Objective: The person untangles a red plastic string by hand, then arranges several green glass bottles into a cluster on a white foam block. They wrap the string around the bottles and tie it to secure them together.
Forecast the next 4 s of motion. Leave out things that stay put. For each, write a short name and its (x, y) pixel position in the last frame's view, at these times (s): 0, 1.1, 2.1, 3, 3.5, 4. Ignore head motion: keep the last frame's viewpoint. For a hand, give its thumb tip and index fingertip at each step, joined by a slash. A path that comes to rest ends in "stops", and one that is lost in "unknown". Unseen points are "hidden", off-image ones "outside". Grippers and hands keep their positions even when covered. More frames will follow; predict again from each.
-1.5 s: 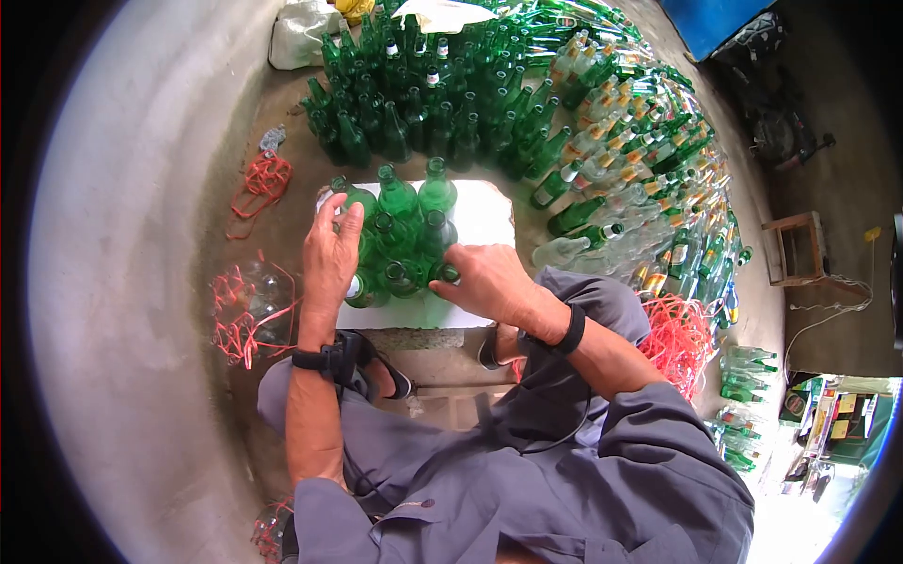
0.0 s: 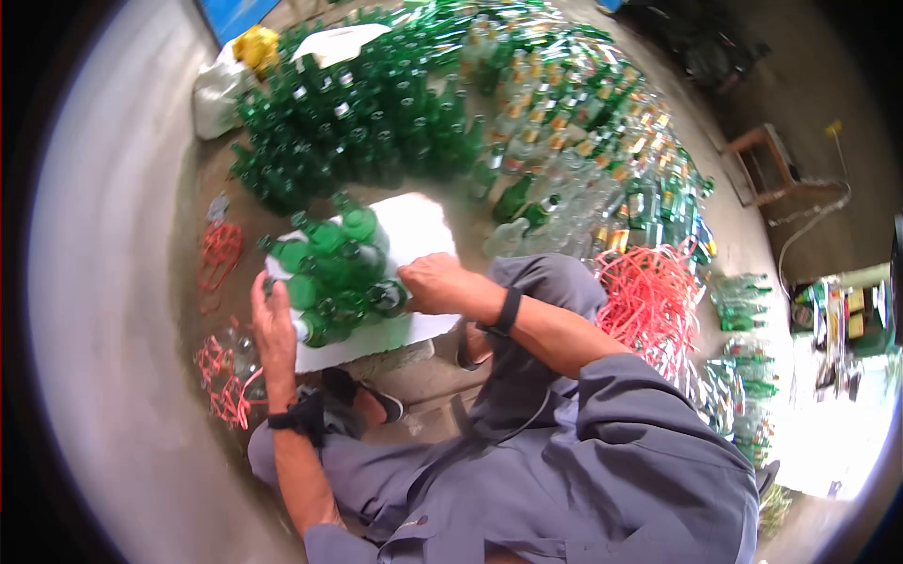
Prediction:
red plastic string: hidden hidden (609, 282) (496, 372) (479, 286) (476, 301)
left hand: (274, 285)/(267, 271) (271, 303)/(262, 289) (291, 343)/(274, 322) (468, 393)/(473, 371) (253, 365)/(257, 352) (214, 360)/(218, 345)
right hand: (411, 308)/(421, 290) (596, 314)/(592, 317) (611, 289)/(603, 286) (542, 367)/(542, 361) (616, 252)/(612, 248) (629, 231)/(631, 233)

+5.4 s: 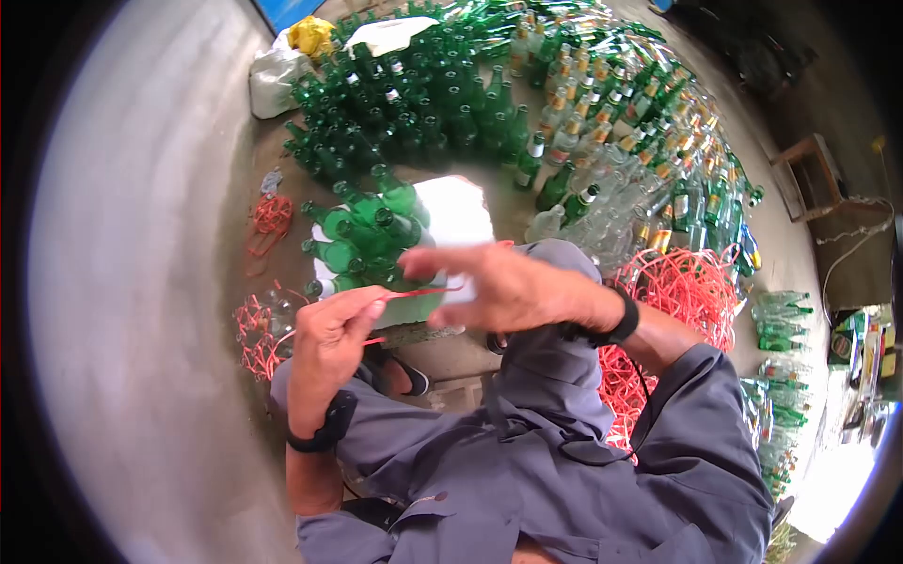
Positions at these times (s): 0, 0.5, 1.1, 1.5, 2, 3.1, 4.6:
red plastic string: (412, 293) (362, 244) (340, 167) (424, 192) (433, 207) (422, 326) (417, 324)
left hand: (370, 300)/(375, 290) (278, 283)/(285, 291) (281, 225)/(289, 236) (319, 263)/(325, 278) (330, 310)/(334, 316) (387, 323)/(393, 329) (386, 313)/(389, 312)
right hand: (442, 314)/(418, 262) (446, 209)/(455, 227) (413, 146)/(416, 159) (424, 186)/(427, 191) (439, 211)/(445, 222) (461, 305)/(465, 298) (436, 309)/(442, 309)

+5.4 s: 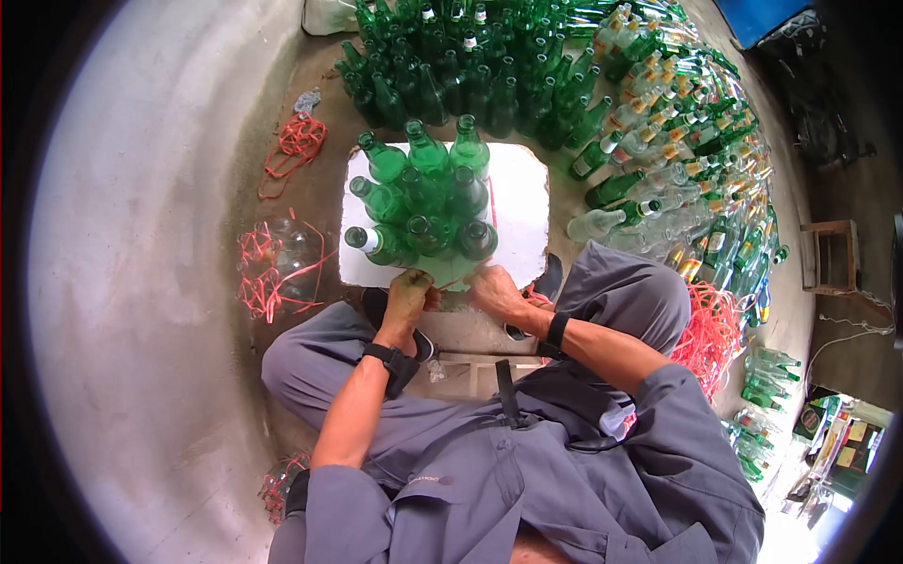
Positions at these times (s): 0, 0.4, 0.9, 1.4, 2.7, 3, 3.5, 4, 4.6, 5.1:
red plastic string: (451, 289) (450, 291) (445, 279) (445, 281) (465, 277) (460, 276) (455, 271) (454, 277) (454, 278) (434, 276)
left hand: (427, 276)/(435, 285) (428, 279)/(433, 282) (421, 272)/(422, 275) (414, 273)/(414, 271) (430, 283)/(431, 288) (432, 283)/(433, 284) (428, 279)/(424, 284) (423, 285)/(422, 292) (421, 285)/(423, 290) (409, 266)/(396, 250)
right hand: (465, 284)/(470, 285) (459, 282)/(466, 283) (461, 285)/(466, 289) (467, 288)/(473, 288) (414, 318)/(417, 325) (416, 315)/(419, 320) (434, 276)/(430, 280) (435, 297)/(429, 297) (443, 286)/(435, 294) (458, 275)/(455, 285)

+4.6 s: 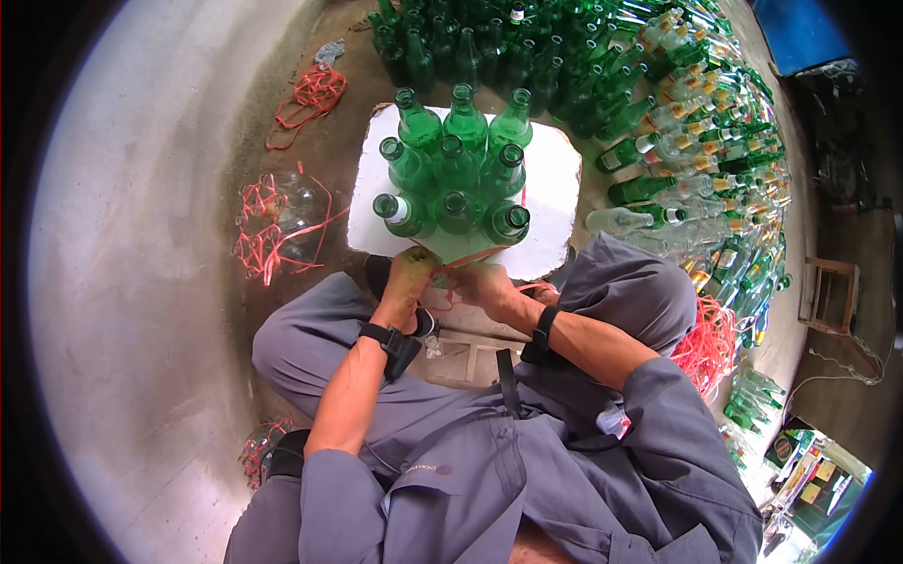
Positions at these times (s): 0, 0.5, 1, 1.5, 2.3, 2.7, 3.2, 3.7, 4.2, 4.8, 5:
red plastic string: (473, 258) (450, 253) (454, 250) (448, 243) (454, 245) (460, 247) (454, 251) (437, 246) (437, 254) stops
left hand: (437, 262)/(438, 268) (426, 239)/(413, 220) (415, 231)/(406, 219) (394, 219)/(399, 189) (396, 204)/(398, 197) (396, 200)/(397, 201) (412, 236)/(414, 238) (389, 230)/(391, 233) (405, 242)/(408, 245) (413, 253)/(413, 249) (407, 253)/(411, 249)
right hand: (460, 266)/(450, 272) (475, 255)/(470, 264) (486, 252)/(484, 254) (489, 254)/(503, 245) (489, 249)/(500, 238) (487, 257)/(492, 264) (462, 272)/(465, 280) (427, 271)/(432, 279) (408, 279)/(415, 293) (411, 299)/(419, 305) (417, 298)/(418, 310)

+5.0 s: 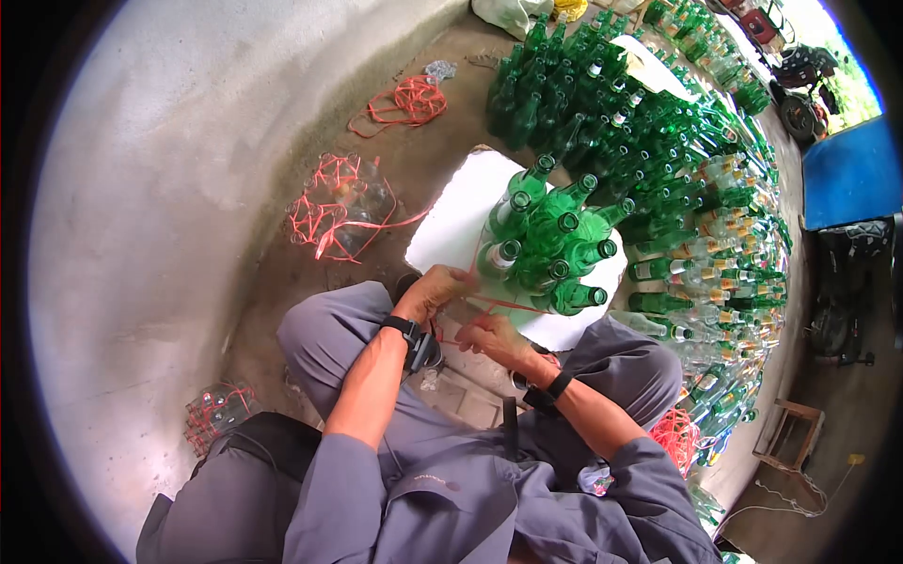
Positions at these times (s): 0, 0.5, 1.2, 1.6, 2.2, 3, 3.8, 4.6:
left hand: (473, 290)/(476, 287) (474, 287)/(476, 289) (469, 286)/(466, 297) (479, 289)/(472, 300) (470, 283)/(471, 279) (470, 239)/(471, 238) (467, 249)/(464, 242) (463, 251)/(463, 243)
right hand: (468, 332)/(462, 343) (499, 283)/(485, 279) (484, 308)/(477, 303) (478, 304)/(470, 288) (472, 296)/(466, 310) (473, 306)/(475, 306) (473, 311)/(494, 315) (475, 311)/(488, 313)

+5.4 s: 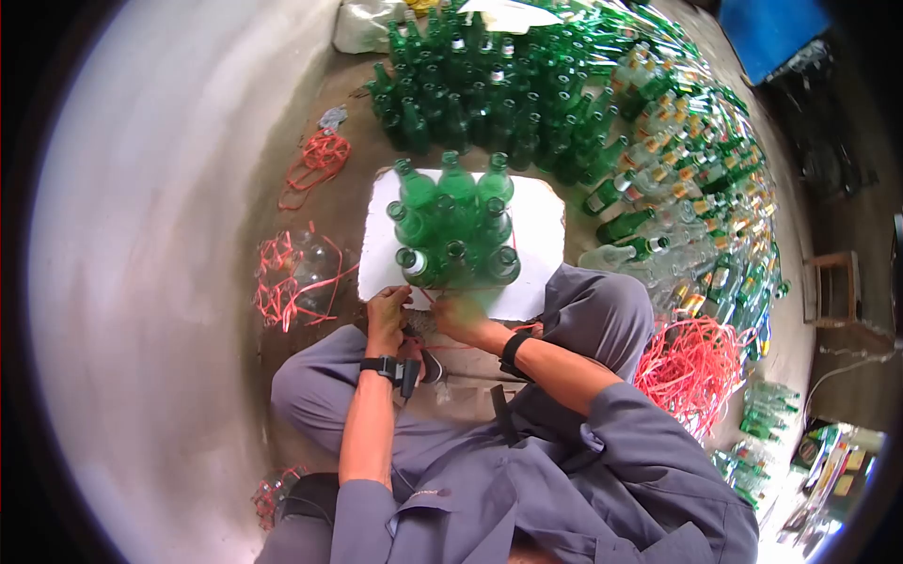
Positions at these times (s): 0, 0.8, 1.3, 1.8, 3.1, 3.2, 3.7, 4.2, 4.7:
red plastic string: (430, 296) (411, 286) (408, 284) (403, 285) (414, 288) stops
right hand: (433, 312)/(438, 313) (412, 321)/(417, 314) (389, 296)/(384, 302) (398, 298)/(398, 307) (414, 287)/(422, 302) (415, 287)/(422, 302) (415, 293)/(416, 299) stops

